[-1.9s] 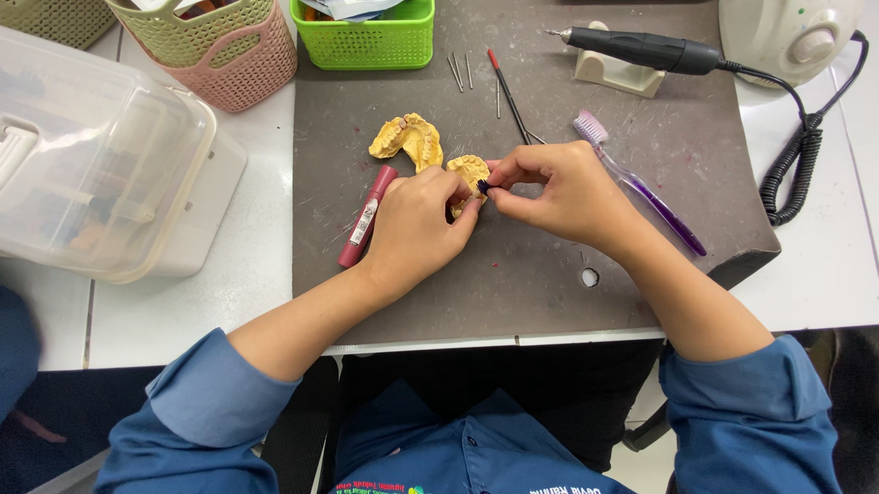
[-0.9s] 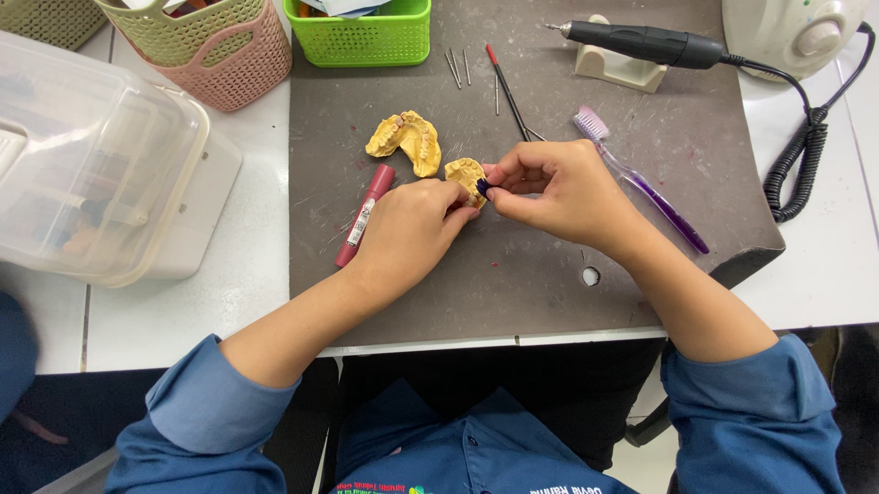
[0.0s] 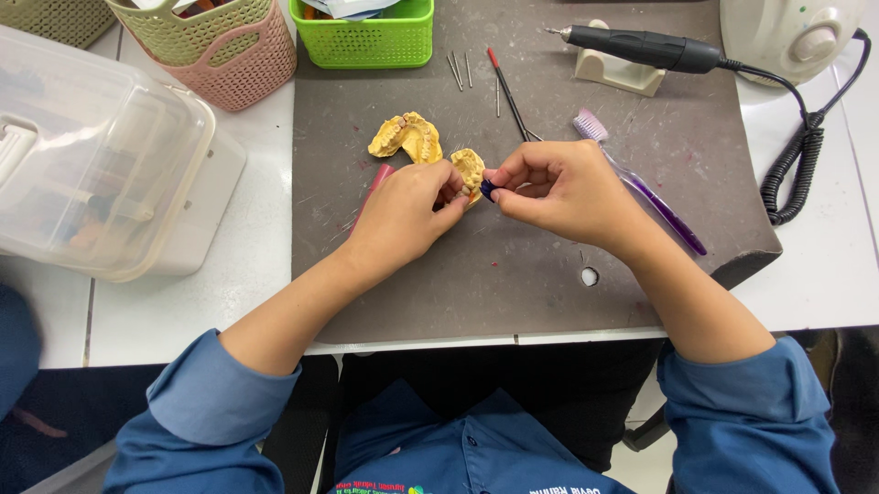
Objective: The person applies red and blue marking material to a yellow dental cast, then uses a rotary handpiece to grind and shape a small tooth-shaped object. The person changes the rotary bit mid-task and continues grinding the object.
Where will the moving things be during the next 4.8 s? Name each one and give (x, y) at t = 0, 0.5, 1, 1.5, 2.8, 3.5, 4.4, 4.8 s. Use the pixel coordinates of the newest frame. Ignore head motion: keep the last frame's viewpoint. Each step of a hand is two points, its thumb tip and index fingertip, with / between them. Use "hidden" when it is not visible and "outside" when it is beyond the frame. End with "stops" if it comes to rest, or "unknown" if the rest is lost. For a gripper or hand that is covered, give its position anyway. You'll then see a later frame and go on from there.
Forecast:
blue marking paper: (488, 189) (485, 191) (484, 190) (485, 187) (495, 133) stops
small tooth-shaped dental bridge: (466, 191) (463, 187) (462, 190) (468, 190) (493, 191) (505, 226) (505, 233) (512, 229)
black rotary handpiece: (646, 48) (646, 48) (646, 48) (646, 48) (646, 48) (832, 38) outside outside
metal grinding bur: (552, 30) (552, 30) (552, 30) (552, 30) (552, 30) (704, 95) (765, 110) (738, 188)
left hand: (467, 203)/(453, 195) (462, 202)/(458, 186) (463, 201)/(456, 190) (470, 199)/(458, 193) (488, 206)/(485, 192) (493, 237)/(501, 222) (498, 248)/(507, 230) (506, 239)/(519, 231)
right hand: (500, 196)/(495, 182) (495, 197)/(492, 186) (496, 198)/(492, 184) (498, 195)/(493, 180) (626, 25)/(602, 60) outside/(790, 2) outside (865, 178)/(862, 177)

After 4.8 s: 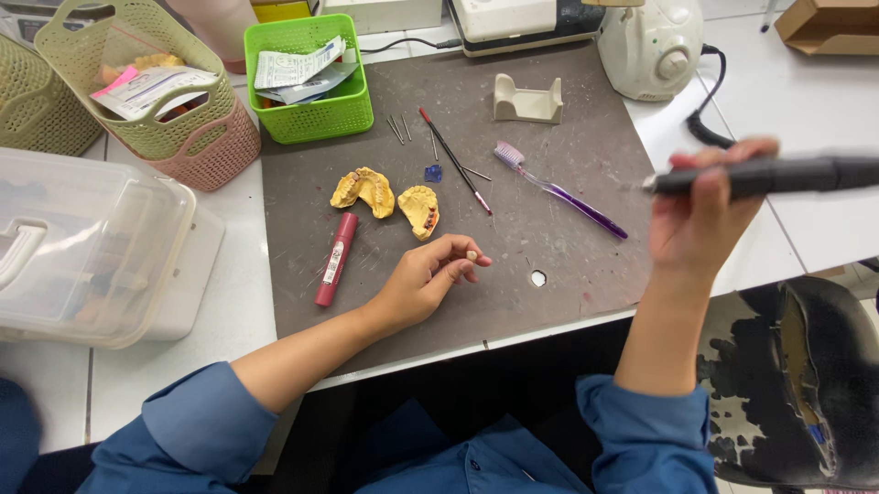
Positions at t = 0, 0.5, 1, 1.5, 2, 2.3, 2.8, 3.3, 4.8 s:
small tooth-shaped dental bridge: (471, 255) (481, 279) (482, 289) stops
black rotary handpiece: (769, 177) (582, 352) (574, 362) (572, 364) (574, 367) (583, 362) (575, 371) (572, 373) (566, 375)
metal grinding bur: (630, 187) (500, 275) (489, 286) (487, 287) (488, 291) (497, 288) (486, 296) stops
left hand: (467, 265)/(477, 256) (473, 286)/(487, 276) (475, 299)/(483, 287) (476, 299)/(485, 284) (475, 300)/(484, 286) (481, 303)/(481, 288) stops
right hand: (729, 163)/(733, 164) (507, 306)/(533, 294) (499, 309)/(514, 291) (495, 309)/(511, 294) (496, 312)/(512, 297) (504, 314)/(522, 297) (495, 316)/(512, 303) stops

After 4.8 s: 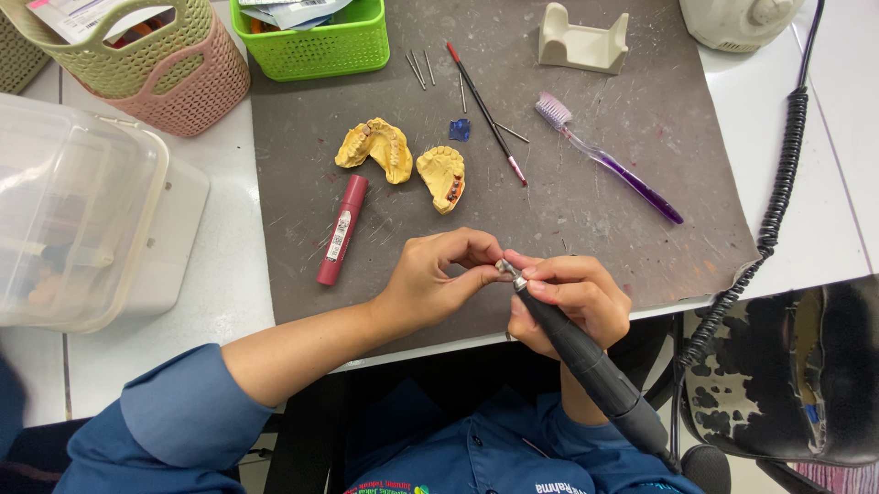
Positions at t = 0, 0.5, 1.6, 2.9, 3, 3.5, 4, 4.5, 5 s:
black rotary handpiece: (593, 365) (612, 355) (616, 348) (619, 359) stops
right hand: (511, 292)/(535, 286) (532, 295)/(555, 280) (525, 295)/(546, 283) stops

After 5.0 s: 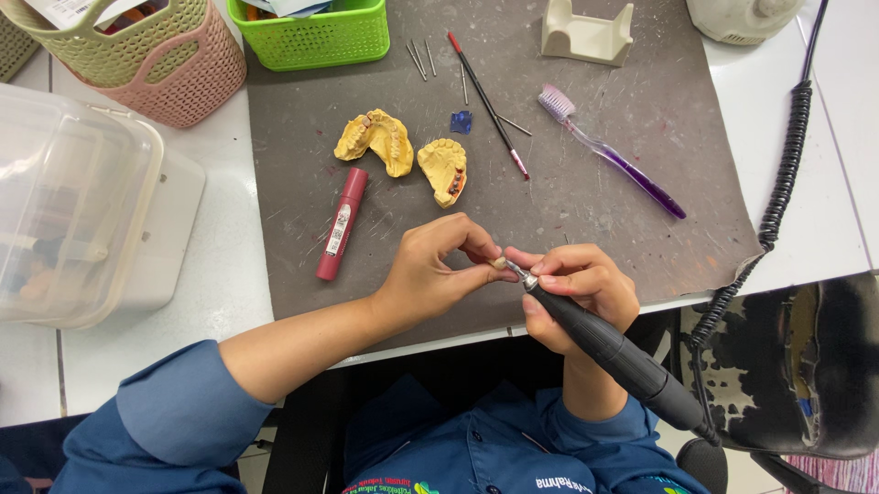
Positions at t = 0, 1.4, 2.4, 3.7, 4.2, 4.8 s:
small tooth-shaped dental bridge: (499, 262) (504, 262) (502, 187) stops
black rotary handpiece: (615, 354) (660, 338) (794, 55) (603, 337) (597, 277) (524, 225)
metal grinding bur: (514, 268) (582, 237) (736, 24) hidden hidden (701, 51)
left hand: (504, 272)/(489, 256) (507, 274)/(496, 253) (482, 214)/(494, 192) (601, 403)/(584, 396) (590, 310)/(577, 308) (548, 266)/(532, 272)
right hand: (523, 290)/(546, 277) (602, 253)/(618, 250) outside (612, 411)/(609, 388) (573, 274)/(582, 251) (708, 7)/(680, 16)

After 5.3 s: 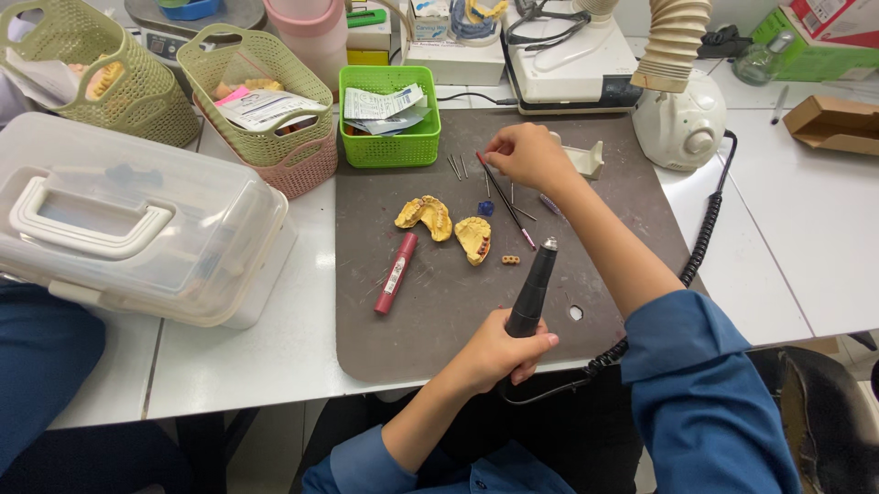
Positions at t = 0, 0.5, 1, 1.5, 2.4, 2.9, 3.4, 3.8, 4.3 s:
black rotary handpiece: (530, 302) (550, 313) (555, 313) (549, 309) (535, 309) (535, 308) (548, 320) (544, 322) (543, 330)
metal grinding bur: (486, 178) (495, 183) (504, 189) (513, 194) stops
thin metal bur: (463, 166) (463, 166) (463, 166) (500, 187) (575, 231) (576, 237) (605, 271) (596, 275) (601, 300)
left hand: (554, 341)/(540, 343) (573, 354)/(555, 356) (576, 355)/(554, 355) (572, 350)/(554, 352) (559, 350)/(542, 350) stops
right hand: (487, 158)/(492, 155) (471, 181)/(471, 168) (486, 163)/(492, 165) (494, 150)/(498, 151) (579, 229)/(583, 203) (582, 229)/(585, 209) (611, 248)/(608, 236) (608, 257)/(612, 244) (614, 285)/(620, 271)

